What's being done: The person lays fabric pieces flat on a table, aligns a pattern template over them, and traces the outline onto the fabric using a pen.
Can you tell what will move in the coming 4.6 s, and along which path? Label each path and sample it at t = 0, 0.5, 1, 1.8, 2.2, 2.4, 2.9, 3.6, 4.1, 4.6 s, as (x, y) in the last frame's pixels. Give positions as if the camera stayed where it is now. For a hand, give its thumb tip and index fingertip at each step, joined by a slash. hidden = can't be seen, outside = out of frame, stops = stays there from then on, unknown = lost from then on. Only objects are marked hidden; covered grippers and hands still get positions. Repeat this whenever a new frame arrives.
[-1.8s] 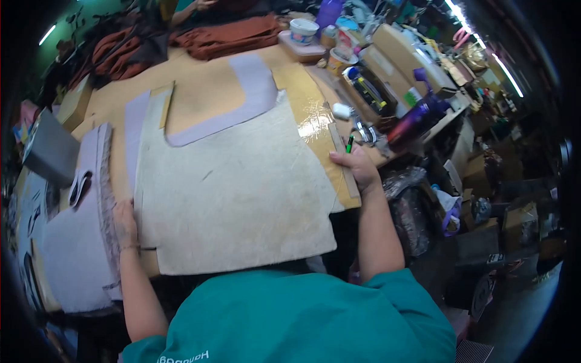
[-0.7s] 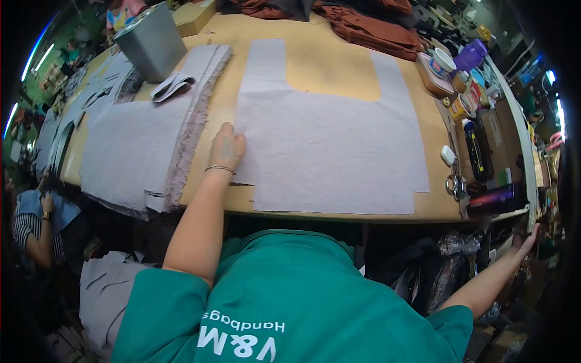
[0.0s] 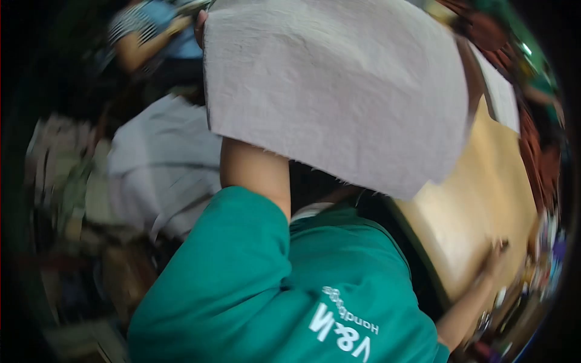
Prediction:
green pen: (504, 244) (502, 247) (501, 246) (501, 244) (501, 244) (501, 244) (499, 232) (497, 290) stops
lavender bag-shaped fabric piece: (336, 91) (165, 176) (200, 119) stops
lavender bag-shaped fabric piece: (326, 60) (326, 60) (326, 60) (313, 52) (345, 8) (390, 33) (450, 139) (448, 223) (444, 225) (440, 223)
lavender bag-shaped fabric piece: hidden hidden hidden hidden (354, 46) (354, 46) (354, 46) (354, 46) (361, 33) (325, 28)
left hand: outside (104, 190)/(101, 194) (138, 38)/(141, 35) (381, 28)/(391, 32) outside unknown
right hand: (500, 240)/(502, 241) (499, 241)/(502, 243) (500, 241)/(502, 243) (501, 240)/(502, 243) (500, 240)/(502, 243) (501, 240)/(502, 243) (495, 218)/(495, 231) (497, 284)/(498, 290) stops

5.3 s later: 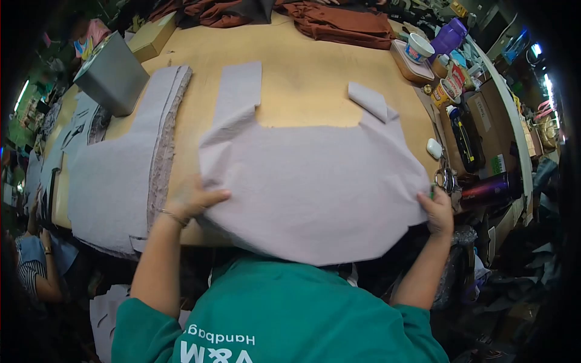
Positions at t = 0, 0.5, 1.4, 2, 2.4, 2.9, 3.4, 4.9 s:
off-white bag pattern template with yellow tape: (520, 138) (520, 138) (520, 138) (520, 138) (520, 138) (520, 138) (520, 138) (541, 145)
green pen: (433, 191) (425, 182) (412, 170) (353, 159) (352, 161) (375, 156) (408, 169) hidden
lavender bag-shaped fabric piece: (313, 191) outside (300, 167) (299, 173) (284, 173) (293, 171) (304, 171) (289, 99)
left hand: (226, 186)/(217, 166) outside (212, 198)/(216, 179) (240, 90)/(246, 85) (217, 81)/(208, 86) (224, 103)/(200, 90) (214, 135)/(208, 119) (319, 208)/(318, 172)
right hand: (420, 192)/(420, 186) outside (400, 172)/(410, 164) (347, 161)/(355, 160) (344, 159)/(351, 157) (366, 156)/(375, 151) (398, 169)/(410, 166) (546, 231)/(545, 217)

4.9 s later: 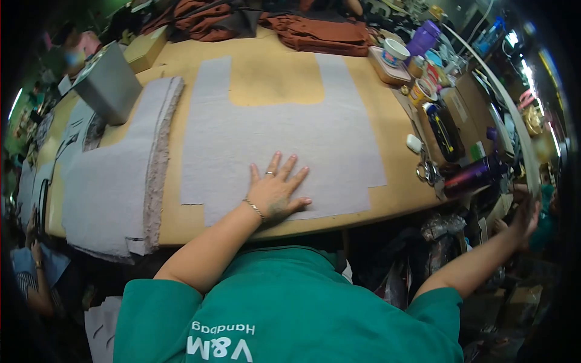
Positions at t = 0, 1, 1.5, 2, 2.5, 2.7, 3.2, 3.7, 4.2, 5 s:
off-white bag pattern template with yellow tape: (519, 127) (276, 165) (277, 159) (280, 168) (274, 171) (276, 171) (269, 165) (276, 160) (275, 165) (275, 165)
green pen: hidden (381, 139) (378, 136) (379, 140) (383, 141) (383, 141) (380, 143) (379, 142) (266, 152) (194, 186)
left hand: (307, 201)/(304, 168) (195, 151)/(186, 140) (204, 151)/(185, 133) (202, 155)/(185, 133) (205, 159)/(184, 135) (206, 159)/(186, 137) (202, 159)/(185, 134) (201, 160)/(184, 135) (189, 183)/(189, 141) (186, 187)/(187, 143)
right hand: (535, 206)/(533, 193) (370, 144)/(372, 140) (366, 142)/(376, 135) (364, 146)/(374, 134) (371, 144)/(377, 133) (372, 144)/(378, 134) (366, 146)/(375, 132) (365, 147)/(375, 131) (265, 138)/(259, 147) (184, 196)/(187, 192)

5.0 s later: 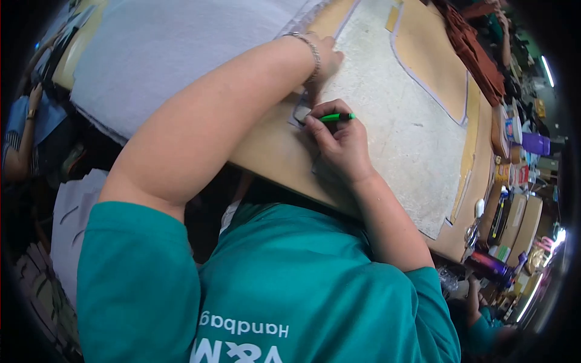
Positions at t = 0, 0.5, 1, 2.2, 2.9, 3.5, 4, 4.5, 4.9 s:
green pen: (332, 118) (470, 221) (464, 224) (309, 74) outside (304, 73) (351, 21) outside (420, 7)
left hand: (306, 104)/(334, 53) (380, 116)/(415, 92) (434, 224)/(445, 216) (403, 122)/(406, 89) (410, 121)/(408, 90) (404, 113)/(403, 85) (405, 128)/(404, 92) (412, 118)/(409, 87) (396, 5)/outside
right hand: (310, 120)/(316, 117) (467, 213)/(468, 215) (457, 219)/(458, 221) (297, 90)/(306, 85) outside (294, 89)/(303, 82) (340, 29)/(346, 23) outside (415, 0)/(416, 6)

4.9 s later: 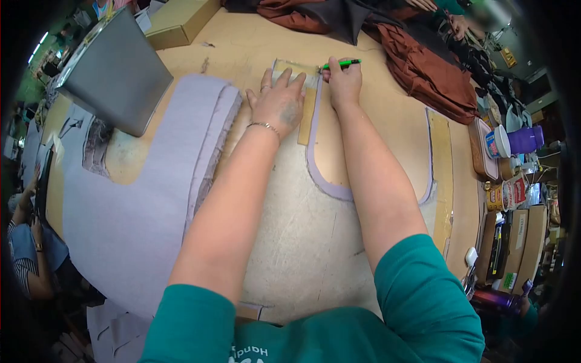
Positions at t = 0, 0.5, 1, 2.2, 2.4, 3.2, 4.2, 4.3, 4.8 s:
green pen: (340, 64) (296, 44) (341, 63) (438, 99) (424, 88) (353, 193) (443, 143) (441, 114) (440, 101)
left hand: (301, 96)/(300, 80) (301, 94)/(298, 78) (304, 94)/(300, 78) (311, 98)/(303, 81) (308, 98)/(301, 80) (307, 98)/(300, 79) (413, 271)/(428, 241) (414, 271)/(428, 242) (441, 158)/(441, 137)
right hand: (331, 58)/(336, 64) (283, 47)/(290, 46) (331, 60)/(337, 62) (430, 101)/(434, 100) (414, 84)/(418, 87) (341, 199)/(347, 193) (438, 148)/(440, 145) (434, 117)/(437, 115) (432, 99)/(435, 100)

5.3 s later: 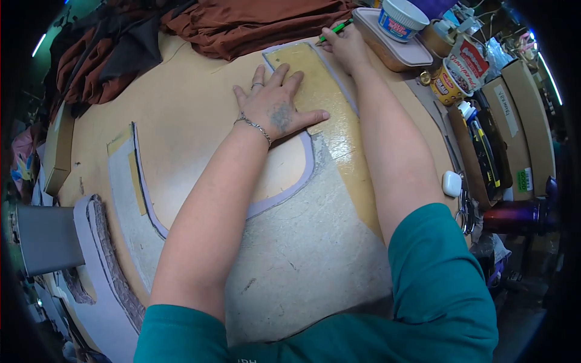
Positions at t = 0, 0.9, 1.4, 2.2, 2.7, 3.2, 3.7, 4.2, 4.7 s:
off-white bag pattern template with yellow tape: (290, 263) (290, 263) (290, 263) (267, 245) (284, 268) (315, 262) (405, 219) (552, 123) (540, 138)
green pen: (334, 32) (403, 130) (332, 38) (414, 214) (454, 285) (466, 299) hidden hidden hidden
lavender bag-shaped fabric piece: (272, 201) (272, 201) (272, 201) (272, 201) (272, 201) (272, 201) (235, 308) (285, 300) (285, 302)
left hand: (326, 121)/(297, 73) (330, 124)/(309, 71) (332, 124)/(309, 72) (148, 302)/(141, 295) (146, 325)/(152, 316) (180, 324)/(178, 309) (188, 329)/(157, 322) (192, 340)/(170, 331) (189, 341)/(173, 332)
right hand: (321, 29)/(329, 31) (393, 128)/(397, 128) (318, 40)/(325, 38) (404, 222)/(407, 212) (435, 300)/(435, 278) (446, 311)/(458, 283) (512, 312)/(516, 299) unknown

